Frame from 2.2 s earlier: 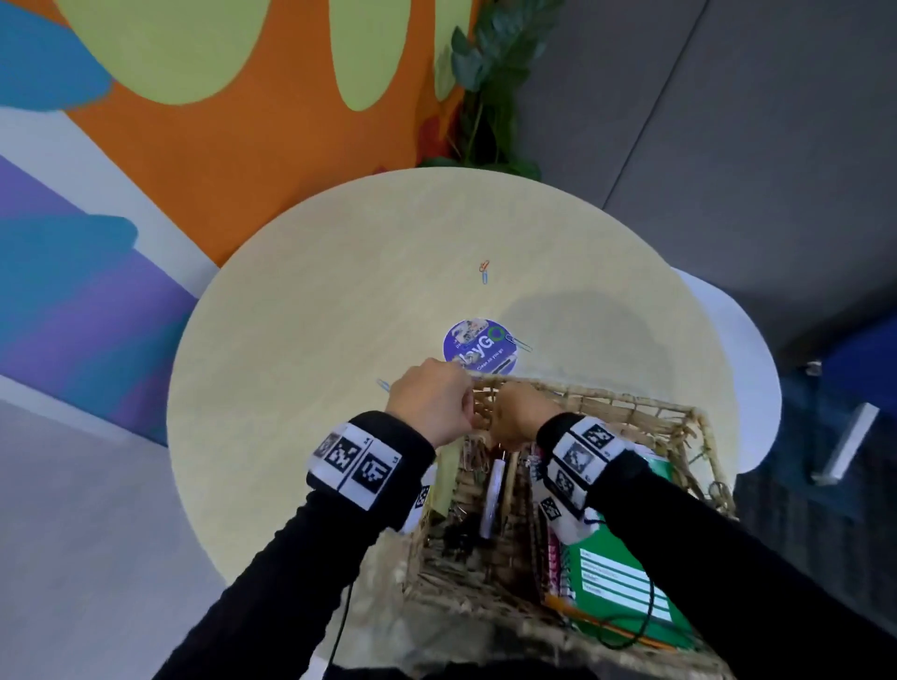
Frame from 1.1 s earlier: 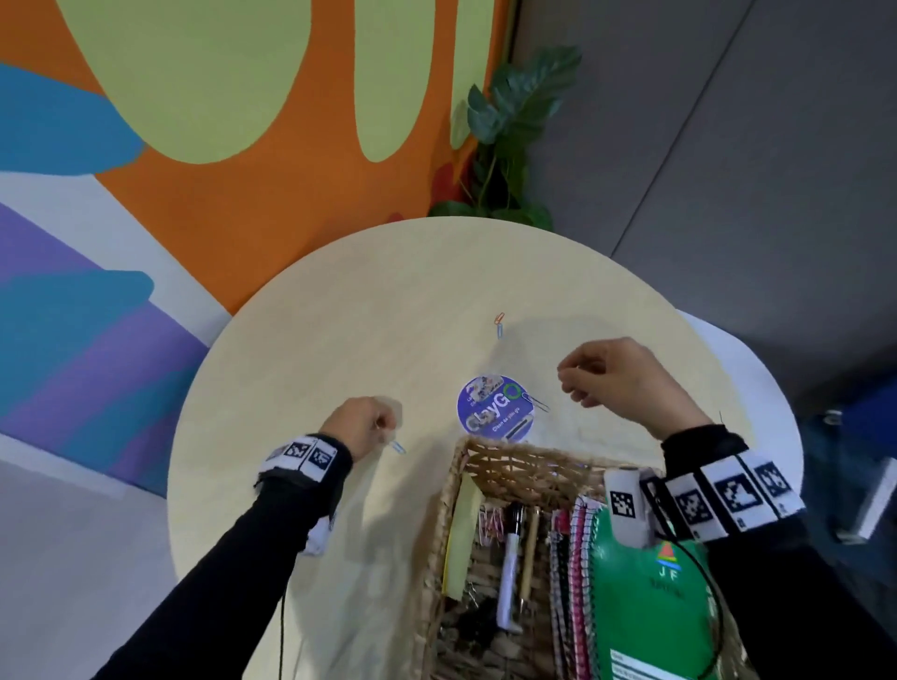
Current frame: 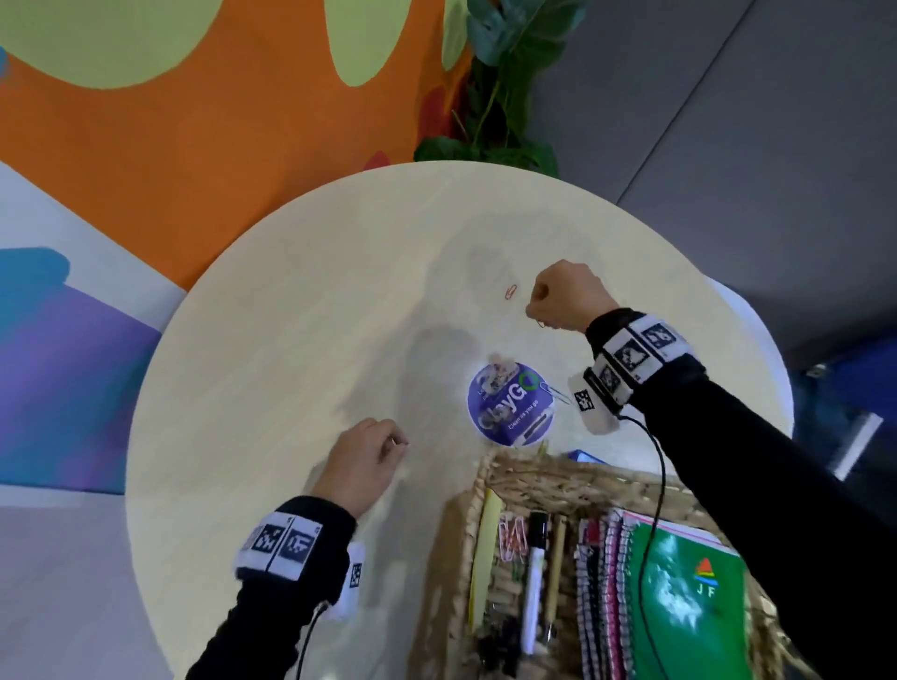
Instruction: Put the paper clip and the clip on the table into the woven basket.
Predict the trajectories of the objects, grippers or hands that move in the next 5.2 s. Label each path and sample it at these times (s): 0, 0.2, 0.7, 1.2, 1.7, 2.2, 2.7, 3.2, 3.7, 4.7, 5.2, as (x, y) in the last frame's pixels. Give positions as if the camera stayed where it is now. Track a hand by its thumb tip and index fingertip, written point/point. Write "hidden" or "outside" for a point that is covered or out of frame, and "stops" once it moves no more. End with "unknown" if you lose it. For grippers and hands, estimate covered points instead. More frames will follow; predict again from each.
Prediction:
left hand: (403, 442)/(406, 444) (407, 450)/(411, 449) (533, 557)/(537, 555) (536, 526)/(530, 518) (541, 411)/(524, 424) (489, 381)/(489, 381) (489, 379)/(485, 386) (497, 357)/(504, 353) (540, 537)/(542, 525) (509, 393)/(518, 391) (532, 429)/(545, 434)
right hand: (533, 313)/(537, 317) (559, 411)/(541, 412) (530, 519)/(526, 515) (662, 564)/(650, 556) (668, 376)/(657, 368) (546, 396)/(559, 380) (552, 384)/(562, 380) (544, 507)/(532, 503) (551, 514)/(561, 532) (667, 300)/(654, 301) (565, 288)/(555, 291)

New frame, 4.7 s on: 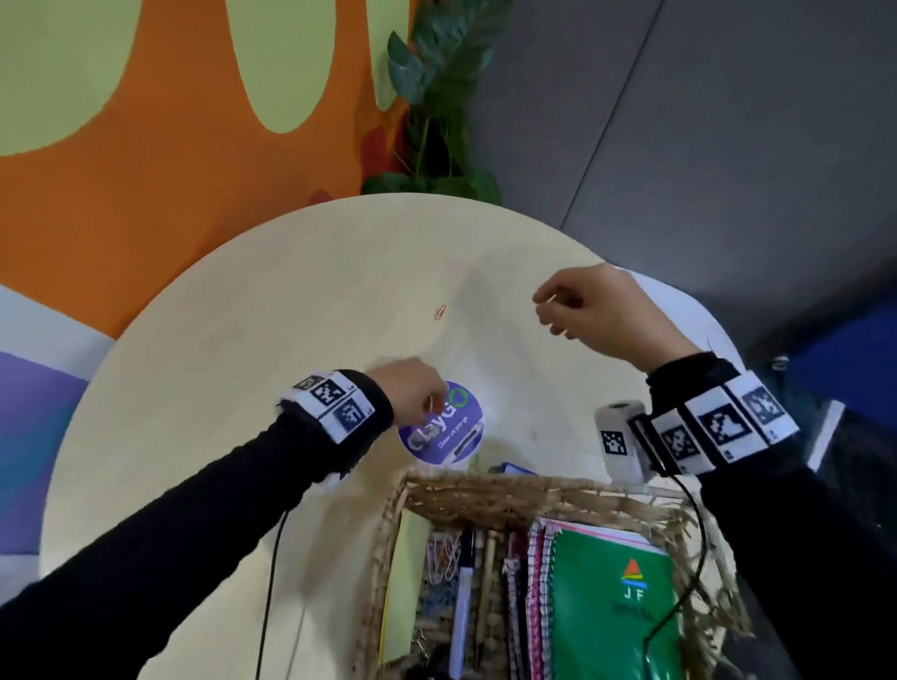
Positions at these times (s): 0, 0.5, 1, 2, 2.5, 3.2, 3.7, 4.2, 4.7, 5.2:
blue square clip with picture: (516, 470) (516, 470) (516, 470) hidden hidden hidden (515, 475) (521, 397) (523, 539) outside
yellow paper clip: (474, 463) (469, 462) (436, 431) (384, 562) hidden hidden hidden hidden hidden hidden
left hand: (425, 412)/(438, 410) (461, 446)/(475, 450) (427, 430)/(429, 430) (378, 549)/(380, 552) (450, 566)/(455, 573) (444, 442)/(444, 440) (434, 444)/(446, 445) (471, 466)/(492, 459) (473, 462)/(472, 466) (472, 424)/(471, 421)
right hand: (548, 309)/(540, 310) (480, 305)/(474, 308) (441, 309)/(437, 308) (451, 541)/(447, 545) (504, 530)/(501, 522) (556, 405)/(548, 405) (526, 464)/(480, 452) (537, 416)/(510, 379) (542, 573)/(523, 503) outside

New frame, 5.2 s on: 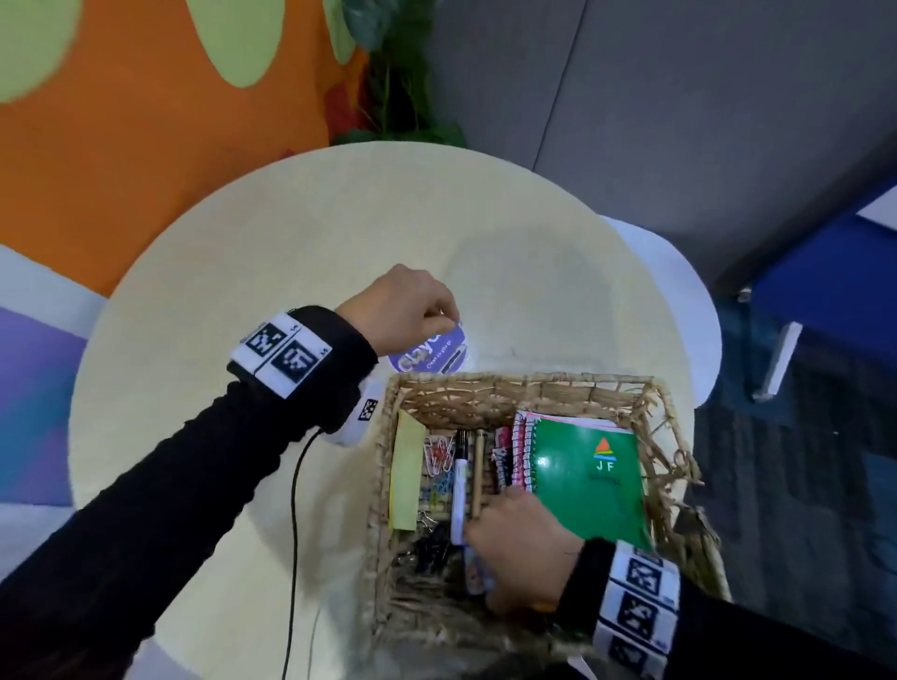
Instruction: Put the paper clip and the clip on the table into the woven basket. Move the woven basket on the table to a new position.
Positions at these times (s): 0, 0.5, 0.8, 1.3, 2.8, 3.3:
woven basket: (533, 509) (533, 509) (533, 509) (533, 509) (238, 284) (212, 285)
blue square clip with picture: (475, 569) (486, 578) stops
left hand: (451, 319)/(452, 319) (447, 425)/(447, 436) (440, 447)/(438, 459) (389, 457)/(356, 432) (110, 378)/(105, 386) (125, 360)/(123, 372)
right hand: (499, 583)/(499, 553) (494, 568)/(515, 525) (560, 570)/(570, 529) (698, 533)/(703, 499) (377, 227)/(375, 246) (320, 192)/(316, 210)

